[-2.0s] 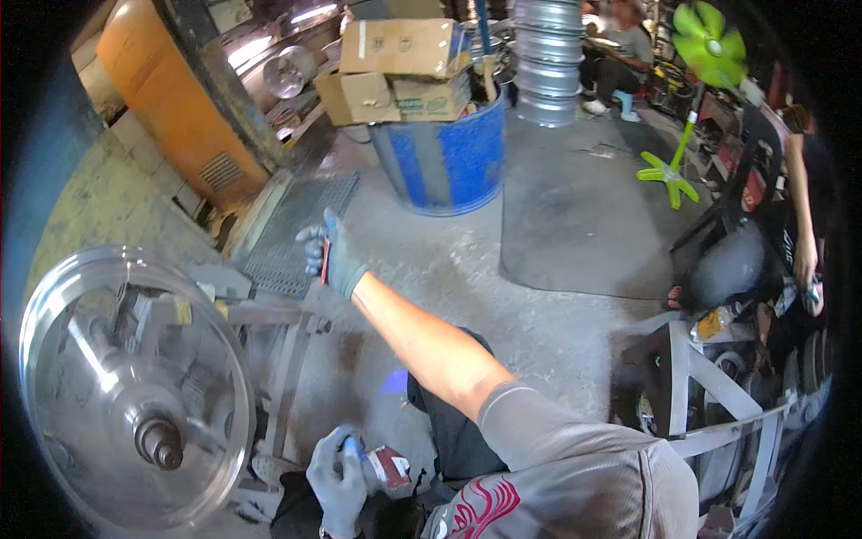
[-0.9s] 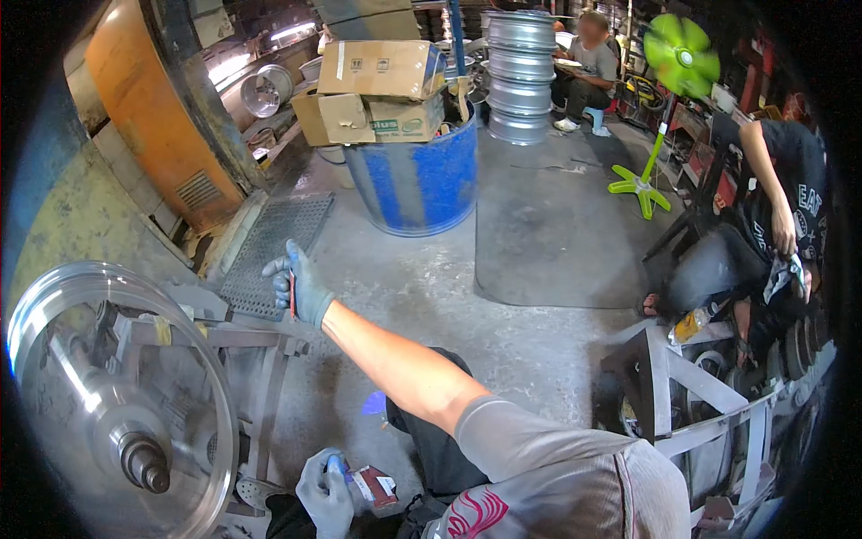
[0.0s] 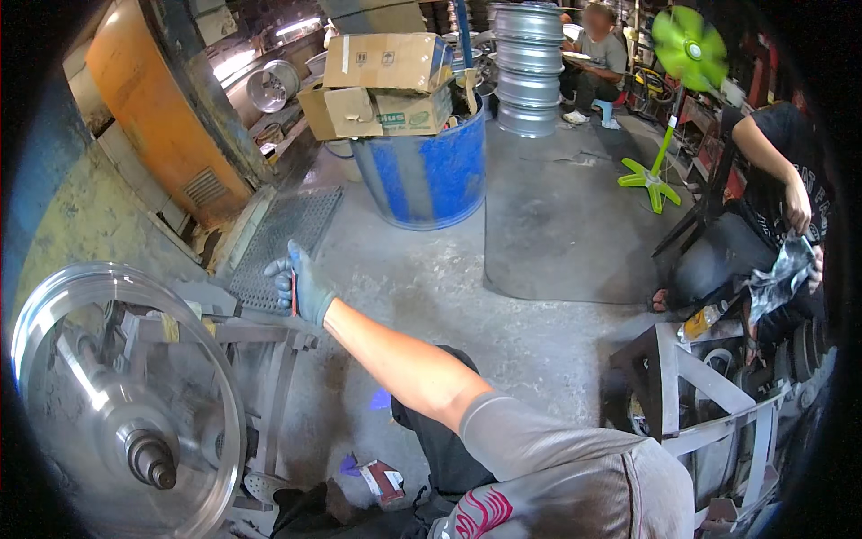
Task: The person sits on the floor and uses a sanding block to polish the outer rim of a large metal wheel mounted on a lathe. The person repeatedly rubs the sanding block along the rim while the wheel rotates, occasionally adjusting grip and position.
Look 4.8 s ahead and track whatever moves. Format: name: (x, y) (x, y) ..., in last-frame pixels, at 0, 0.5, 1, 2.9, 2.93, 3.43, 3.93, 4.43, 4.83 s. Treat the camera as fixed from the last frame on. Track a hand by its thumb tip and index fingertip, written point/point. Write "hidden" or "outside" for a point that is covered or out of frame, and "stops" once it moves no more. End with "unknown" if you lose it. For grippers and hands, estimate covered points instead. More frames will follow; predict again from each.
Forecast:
red sanding block: (294, 292) (288, 300) (286, 302) hidden hidden hidden (212, 334) (234, 342) (238, 334)
right hand: (291, 241)/(271, 274) (283, 246)/(264, 280) (283, 247)/(263, 282) (201, 287)/(203, 292) (201, 287)/(203, 291) (197, 286)/(199, 292) (209, 285)/(208, 297) (217, 284)/(206, 301) (215, 285)/(202, 302)

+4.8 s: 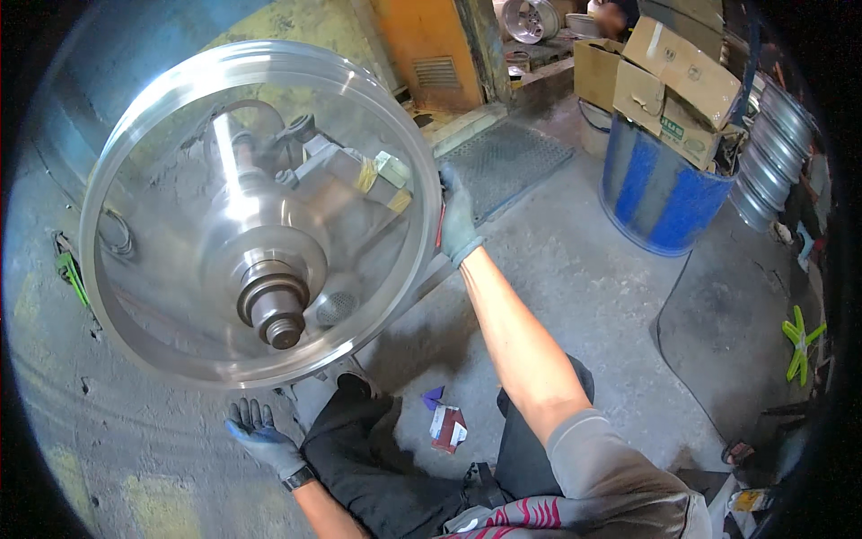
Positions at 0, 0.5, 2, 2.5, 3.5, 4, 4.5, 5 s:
red sanding block: (440, 225) (428, 215) (422, 208) (433, 223) (436, 234) (419, 210) (407, 204) (412, 207)
right hand: (446, 165)/(420, 172) (458, 163)/(433, 173) (461, 162)/(449, 166) (460, 161)/(435, 173) (440, 175)/(422, 175) (450, 166)/(438, 168) (443, 161)/(446, 159) (452, 167)/(447, 167)

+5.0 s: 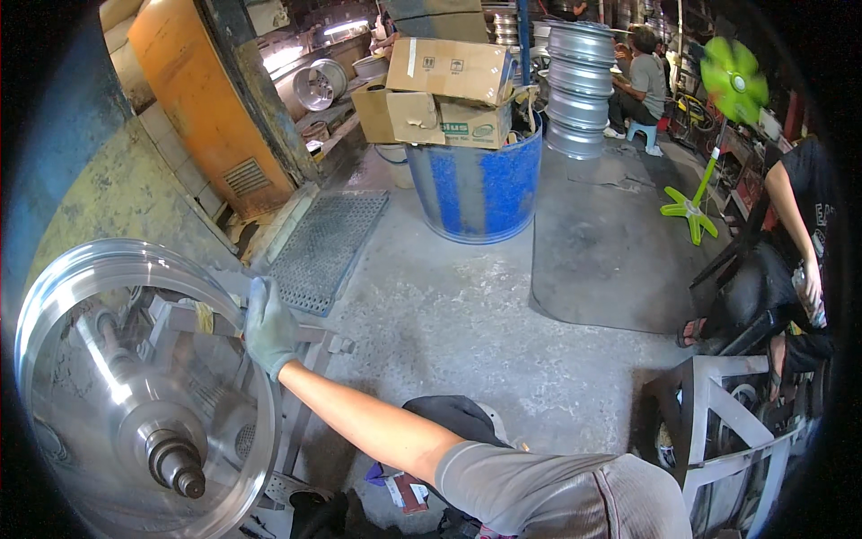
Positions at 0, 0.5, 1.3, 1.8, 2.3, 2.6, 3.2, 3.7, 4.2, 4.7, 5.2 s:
red sanding block: (244, 333) (252, 331) (262, 342) (252, 333) (238, 333) (241, 331) hidden hidden (259, 331) (269, 337) (283, 327)
right hand: (257, 284)/(258, 283) (258, 283)/(256, 287) (246, 299)/(241, 298) (259, 288)/(260, 284) (249, 282)/(252, 274) (246, 282)/(249, 274) (249, 287)/(253, 281) (257, 285)/(259, 283) (264, 276)/(260, 282) (260, 282)/(246, 296) (267, 278)/(248, 285)

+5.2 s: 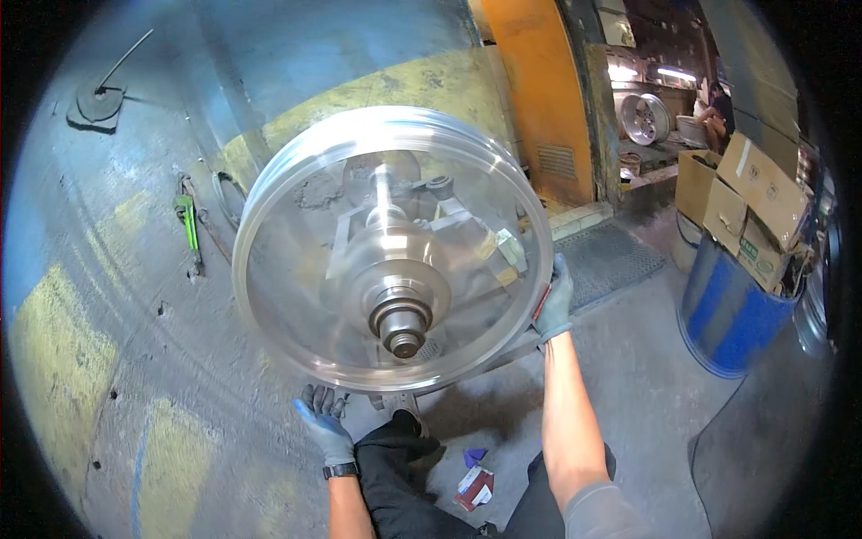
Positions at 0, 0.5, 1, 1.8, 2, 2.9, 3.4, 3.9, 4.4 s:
red sanding block: (541, 302) (541, 303) (534, 288) (532, 282) (532, 285) (539, 287) (548, 297) (553, 295) (544, 284)
right hand: (559, 258)/(539, 251) (551, 262)/(535, 254) (572, 260)/(567, 259) (570, 252)/(565, 252) (574, 255)/(568, 254) (575, 252)/(554, 253) (565, 257)/(547, 254) (567, 257)/(551, 253) (582, 254)/(569, 253)

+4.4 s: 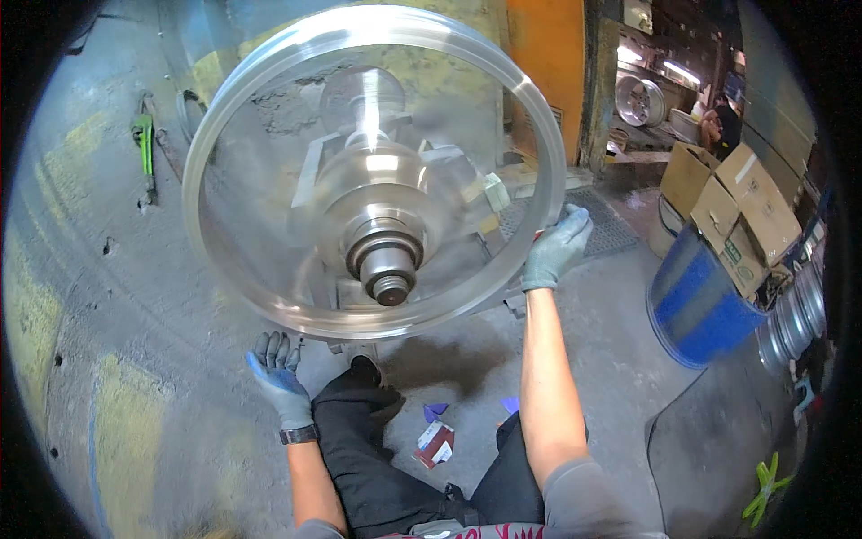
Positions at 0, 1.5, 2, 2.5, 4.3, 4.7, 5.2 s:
red sanding block: (539, 237) (534, 249) (535, 251) (532, 253) (534, 235) (537, 239) (537, 245)
right hand: (586, 214)/(568, 209) (568, 215)/(547, 211) (555, 210)/(536, 200) (552, 214)/(536, 205) (582, 209)/(580, 208) (584, 219)/(577, 216) (574, 224)/(566, 219)

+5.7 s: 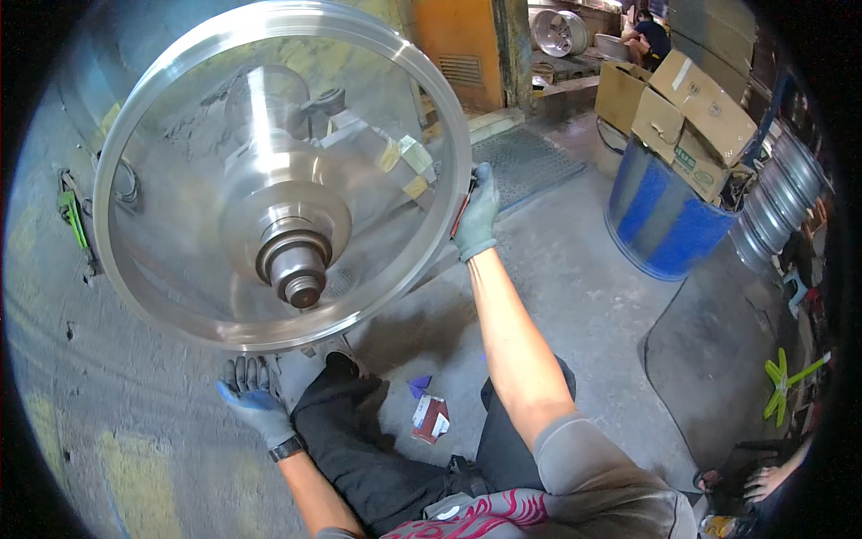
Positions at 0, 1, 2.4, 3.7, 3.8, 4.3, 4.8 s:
red sanding block: (461, 212) (459, 195) (477, 272) (460, 258) (459, 259) (452, 264) (448, 265)
left hand: (215, 379)/(233, 356) (216, 383)/(232, 361) (459, 280)/(466, 275) (440, 268)/(452, 263) (438, 269)/(451, 263) (435, 273)/(447, 265) (433, 276)/(443, 269)
right hand: (484, 165)/(462, 162) (502, 157)/(497, 158) (473, 256)/(468, 254) (450, 249)/(454, 253) (448, 249)/(453, 252) (442, 255)/(449, 254) (440, 258)/(442, 257)

